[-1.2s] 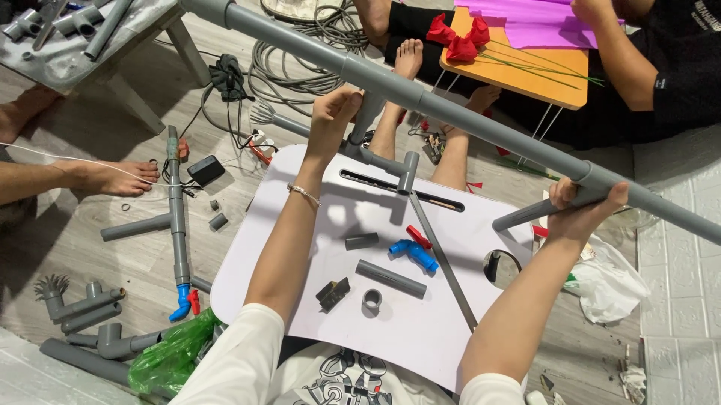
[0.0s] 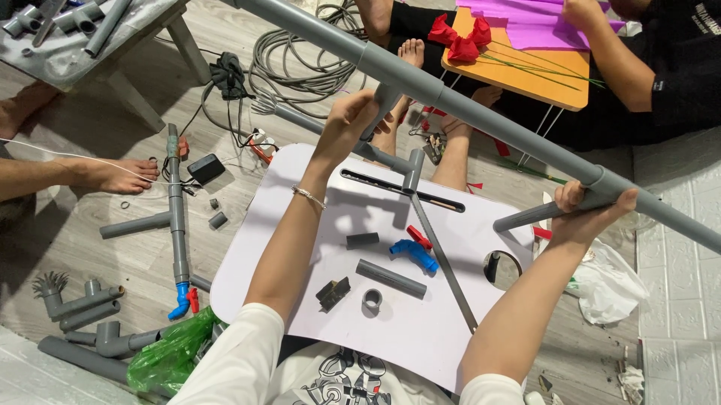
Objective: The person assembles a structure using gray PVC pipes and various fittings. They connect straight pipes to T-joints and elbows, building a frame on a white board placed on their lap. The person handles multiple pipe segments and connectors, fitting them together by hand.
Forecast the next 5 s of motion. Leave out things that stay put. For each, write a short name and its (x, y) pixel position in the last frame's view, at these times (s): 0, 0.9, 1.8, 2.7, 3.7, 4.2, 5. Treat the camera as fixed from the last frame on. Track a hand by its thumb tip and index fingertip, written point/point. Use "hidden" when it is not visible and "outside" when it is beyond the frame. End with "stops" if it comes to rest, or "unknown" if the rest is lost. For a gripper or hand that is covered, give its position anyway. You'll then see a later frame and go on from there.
long gray PVC pipe frame with T-joints: (473, 115) (475, 116) (438, 139) (448, 140) (447, 141) (443, 133) (439, 130)
left hand: (379, 105)/(389, 107) (388, 108)/(391, 119) (364, 103)/(377, 108) (339, 91)/(354, 127) (335, 97)/(354, 132) (333, 97)/(355, 124) (361, 119)/(355, 133)
right hand: (638, 203)/(581, 191) (634, 204)/(580, 193) (603, 184)/(563, 193) (599, 173)/(547, 168) (531, 174)/(531, 175) (515, 188)/(519, 168) (498, 191)/(501, 173)

